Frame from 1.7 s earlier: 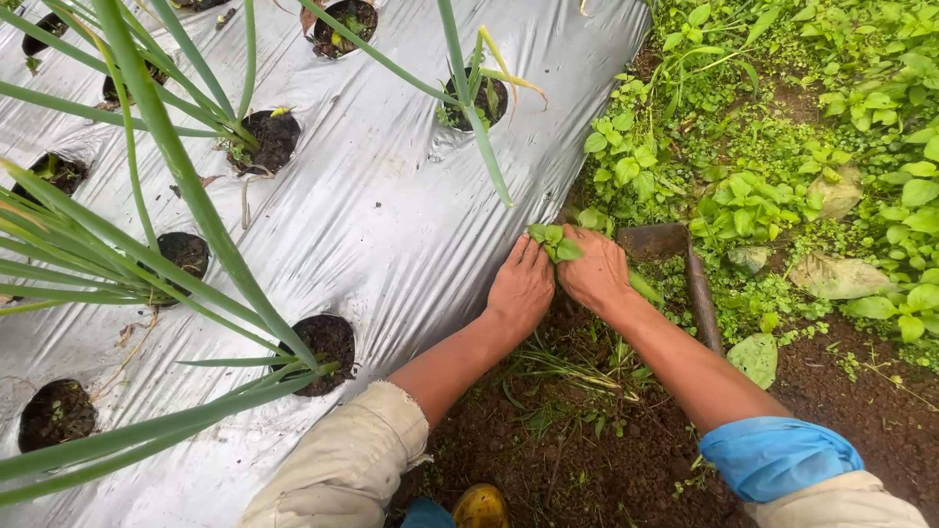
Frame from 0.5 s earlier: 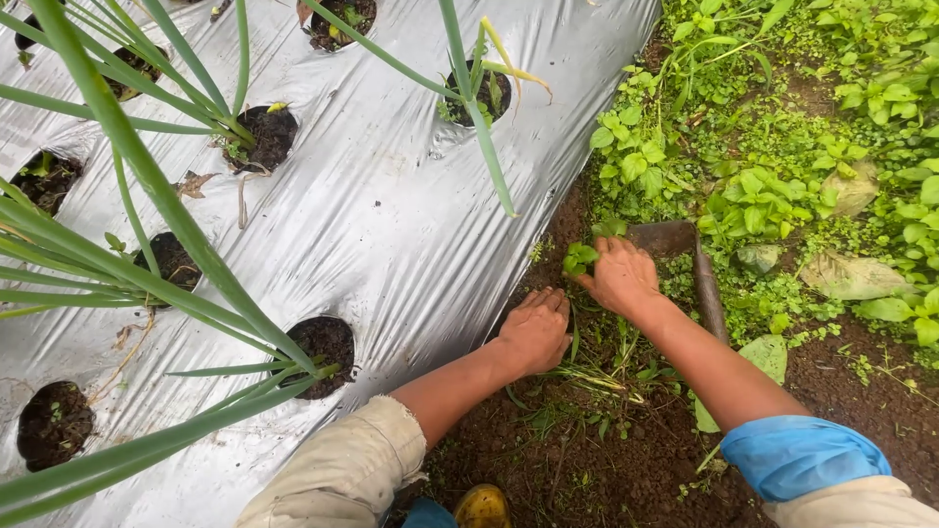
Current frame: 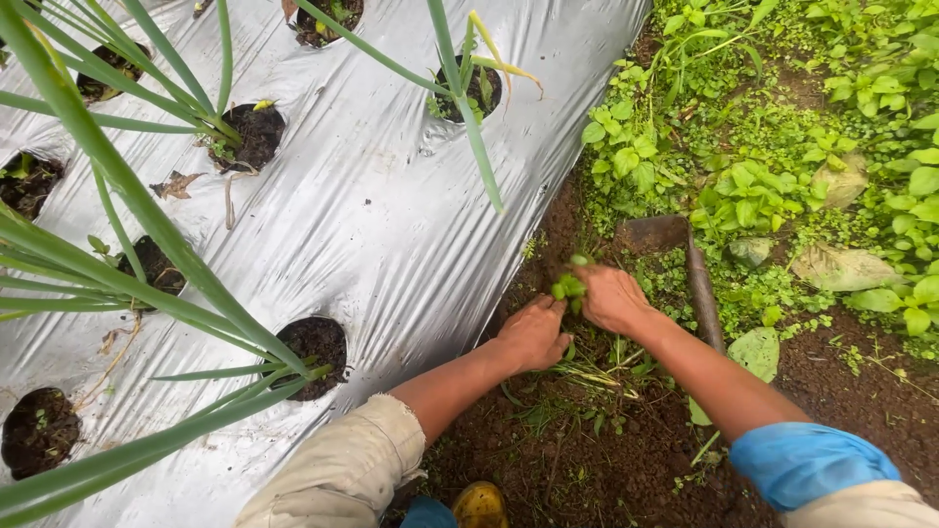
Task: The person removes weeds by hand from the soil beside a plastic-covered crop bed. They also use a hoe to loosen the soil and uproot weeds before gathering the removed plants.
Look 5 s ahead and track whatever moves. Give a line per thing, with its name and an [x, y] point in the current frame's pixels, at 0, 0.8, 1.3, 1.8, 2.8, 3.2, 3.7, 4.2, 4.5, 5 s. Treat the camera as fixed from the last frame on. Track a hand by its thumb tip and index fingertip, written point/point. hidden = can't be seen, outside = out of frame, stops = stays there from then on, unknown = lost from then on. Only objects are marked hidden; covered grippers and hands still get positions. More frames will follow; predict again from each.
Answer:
short wooden-handled hoe: [694, 264] [694, 264] [694, 264] [694, 264] [694, 264] [695, 269] [753, 261] [834, 277] stops
bunch of leafy weeds and grass: [587, 359] [596, 362] [580, 366] [587, 352] [609, 324] [650, 333] [692, 329] [712, 336] [695, 336] [677, 338]
left hand: [571, 336]/[563, 301] [566, 362]/[559, 344] [561, 366]/[555, 347] [559, 364]/[551, 343] [588, 365]/[589, 324] [596, 340]/[603, 327] [619, 339]/[630, 322] [620, 336]/[642, 326] [628, 338]/[648, 321] [619, 338]/[641, 322]
right hand: [599, 294]/[574, 271] [609, 332]/[600, 299] [587, 397]/[595, 323] [607, 352]/[610, 316] [612, 362]/[629, 328] [705, 313]/[731, 299] [743, 317]/[773, 317] [730, 326]/[768, 308] [718, 331]/[723, 306] [694, 364]/[697, 336]

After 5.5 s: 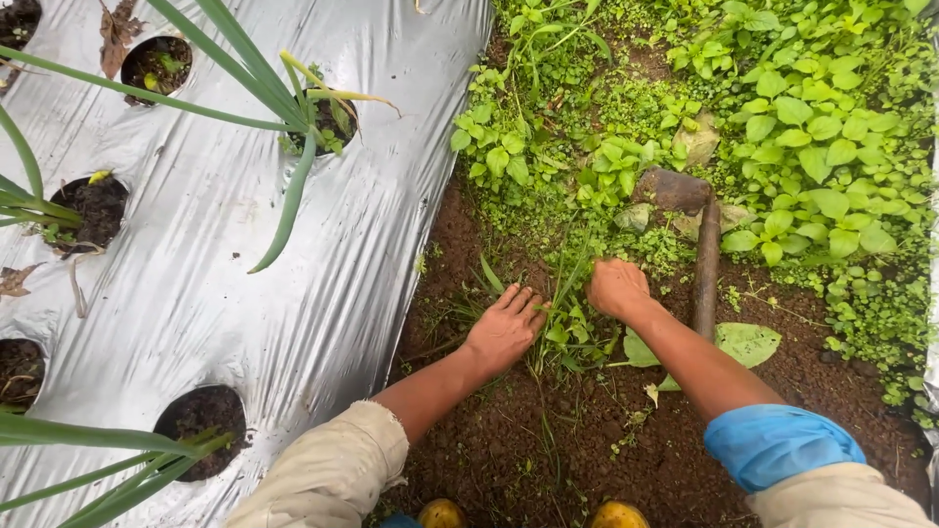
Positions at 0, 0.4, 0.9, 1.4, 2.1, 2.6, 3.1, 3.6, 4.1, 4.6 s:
bunch of leafy weeds and grass: [565, 320] [566, 320] [558, 323] [559, 324] [557, 330] [559, 329] [550, 327] [546, 335] stops
left hand: [535, 332]/[547, 313] [532, 333]/[543, 315] [528, 335]/[540, 316] [529, 335]/[541, 313] [518, 339]/[535, 319] [517, 339]/[533, 321] [517, 340]/[532, 321] [517, 344]/[523, 331] [515, 340]/[525, 321] [513, 344]/[524, 323]
right hand: [594, 295]/[602, 290] [593, 311]/[593, 276] [589, 298]/[587, 303] [588, 306]/[582, 270] [601, 342]/[589, 314] [598, 312]/[598, 300] [580, 302]/[566, 269] [585, 321]/[558, 301] [561, 267]/[550, 251] [570, 290]/[551, 277]

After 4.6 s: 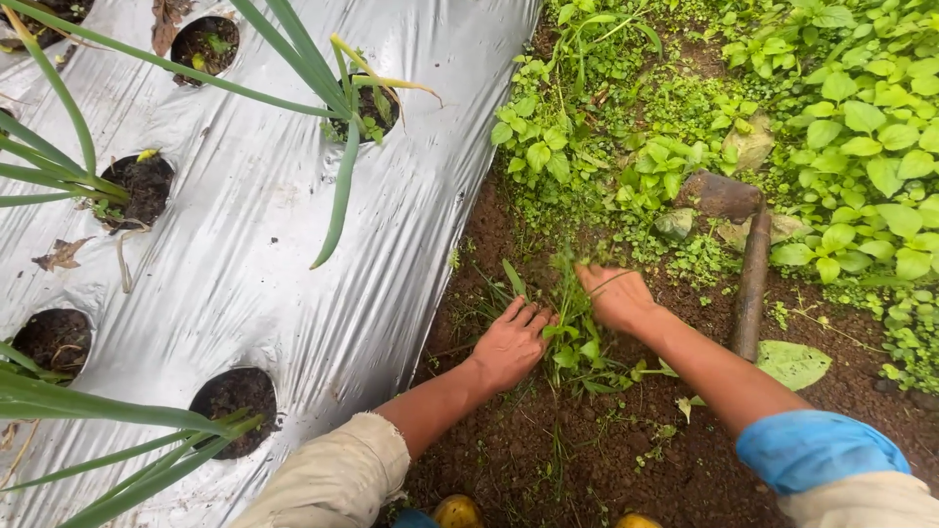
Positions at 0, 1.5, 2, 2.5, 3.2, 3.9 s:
bunch of leafy weeds and grass: [572, 334] [542, 351] [537, 322] [553, 304] [547, 283] [539, 282]
left hand: [542, 344]/[555, 324] [522, 359]/[518, 331] [511, 361]/[510, 334] [512, 352]/[508, 328] [533, 358]/[511, 334] [565, 380]/[557, 340]
right hand: [604, 293]/[585, 278] [538, 372]/[564, 308] [573, 319]/[562, 289] [549, 319]/[579, 267] [560, 299]/[582, 261] [535, 336]/[566, 259]

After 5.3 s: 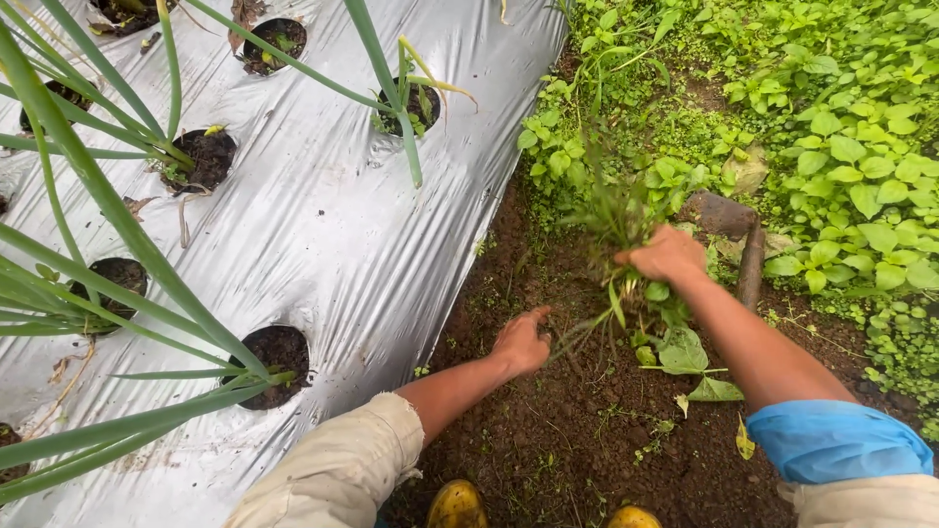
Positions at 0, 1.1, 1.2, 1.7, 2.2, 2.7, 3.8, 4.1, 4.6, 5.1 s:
bunch of leafy weeds and grass: [624, 242] outside outside hidden hidden hidden hidden hidden hidden hidden
left hand: [547, 340]/[547, 314] outside outside unknown
right hand: [626, 254]/[653, 242] outside unknown

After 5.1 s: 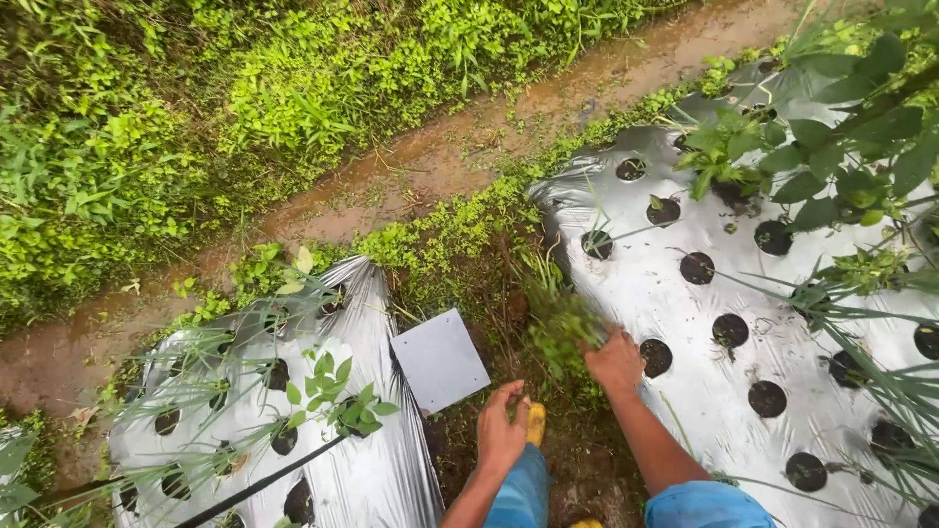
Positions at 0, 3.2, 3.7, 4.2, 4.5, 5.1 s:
left hand: [524, 402]/[521, 384] outside outside outside outside outside

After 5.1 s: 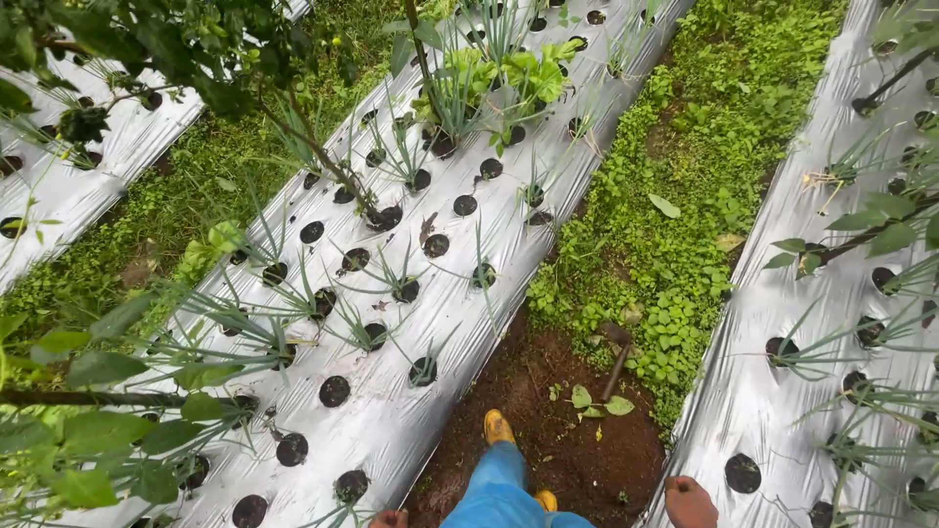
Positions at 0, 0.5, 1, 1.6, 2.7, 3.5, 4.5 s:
broad-leaved weed plant: hidden hidden hidden hidden [545, 277] [543, 296] [536, 305]
left hand: [405, 503]/[404, 513] [432, 403]/[429, 412] [444, 412]/[439, 418] [481, 380]/[480, 391] [533, 307]/[525, 298] [536, 313]/[530, 302] [536, 314]/[529, 306]
right hand: [670, 474]/[668, 486] [646, 384]/[644, 394] [642, 367]/[640, 374] [633, 321]/[634, 332] [534, 306]/[529, 289] [545, 282]/[541, 282] [531, 299]/[537, 298]

